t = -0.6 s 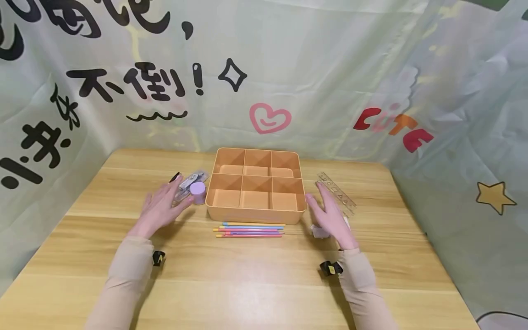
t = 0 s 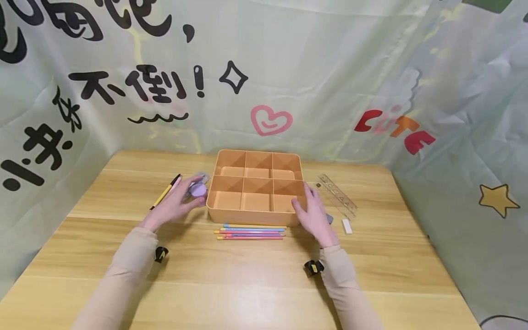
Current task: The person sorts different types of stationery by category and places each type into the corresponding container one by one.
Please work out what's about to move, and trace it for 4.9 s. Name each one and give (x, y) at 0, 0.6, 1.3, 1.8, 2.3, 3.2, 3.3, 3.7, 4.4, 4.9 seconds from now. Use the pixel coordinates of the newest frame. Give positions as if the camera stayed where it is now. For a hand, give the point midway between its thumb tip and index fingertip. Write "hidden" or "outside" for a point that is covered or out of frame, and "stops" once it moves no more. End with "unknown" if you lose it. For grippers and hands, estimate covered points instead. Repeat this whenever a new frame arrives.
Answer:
purple pencil sharpener: (199, 192) (199, 193) (198, 193) (196, 190) (197, 179) (224, 189) (226, 191) (229, 195) stops
left hand: (205, 189) (208, 195) (204, 196) (198, 186) (201, 172) (232, 189) (233, 191) (234, 196) (235, 202) (235, 203)

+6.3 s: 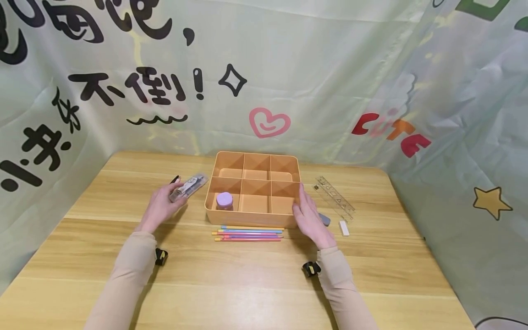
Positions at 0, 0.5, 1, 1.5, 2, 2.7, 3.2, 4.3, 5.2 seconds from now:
clear plastic compass case: (189, 188) (189, 188) (191, 187) (192, 186) (192, 186) (192, 185) (187, 177) (199, 162) (218, 167)
left hand: (187, 192) (190, 193) (190, 192) (192, 192) (192, 192) (192, 190) (186, 181) (194, 163) (214, 167)

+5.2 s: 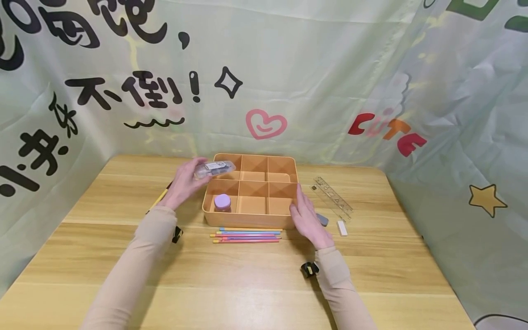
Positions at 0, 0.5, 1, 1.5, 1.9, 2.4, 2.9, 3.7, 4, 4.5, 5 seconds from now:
clear plastic compass case: (215, 169) (221, 170) (222, 171) (224, 176) stops
gray oval eraser: (323, 220) (323, 220) (323, 220) (323, 220) (323, 220) (323, 220) (323, 220) (320, 217) (319, 216) (319, 216) (320, 207)
left hand: (212, 169) (220, 169) (223, 171) (216, 177) (217, 185) stops

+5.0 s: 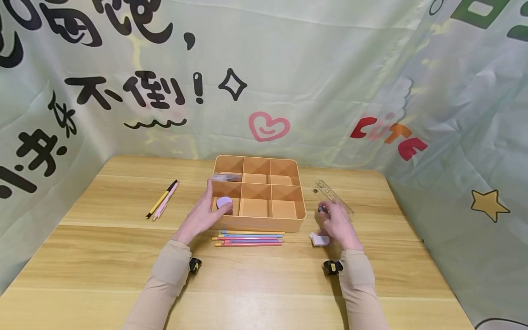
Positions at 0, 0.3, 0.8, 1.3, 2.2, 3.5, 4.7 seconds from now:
gray oval eraser: (323, 210) (325, 201) (321, 193) (295, 194) (281, 204) (282, 212) (282, 212)
right hand: (326, 211) (327, 200) (323, 193) (296, 193) (285, 211) (329, 203) (343, 228)

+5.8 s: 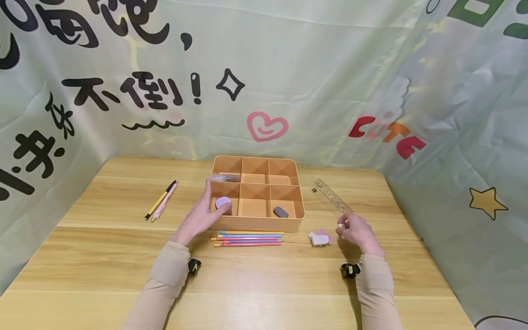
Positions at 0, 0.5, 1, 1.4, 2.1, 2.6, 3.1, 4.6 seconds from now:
white rectangular eraser: (342, 225) (342, 225) (341, 224) (341, 216) (339, 203) (330, 197) (311, 194) hidden
right hand: (344, 230) (345, 229) (346, 228) (344, 219) (343, 203) (334, 197) (313, 195) (286, 203)

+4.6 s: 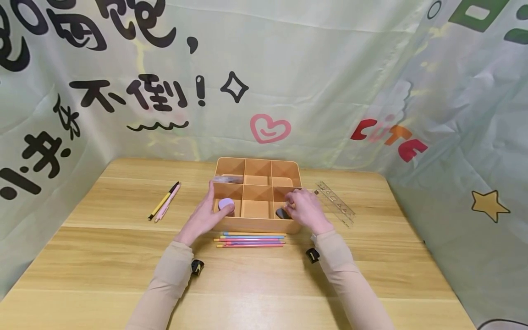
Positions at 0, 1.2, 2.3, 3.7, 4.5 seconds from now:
pale gray-white eraser: (322, 242) (322, 242) (322, 241) (326, 229) (329, 221)
right hand: (289, 205) (320, 230) (323, 246) (329, 233) (331, 223)

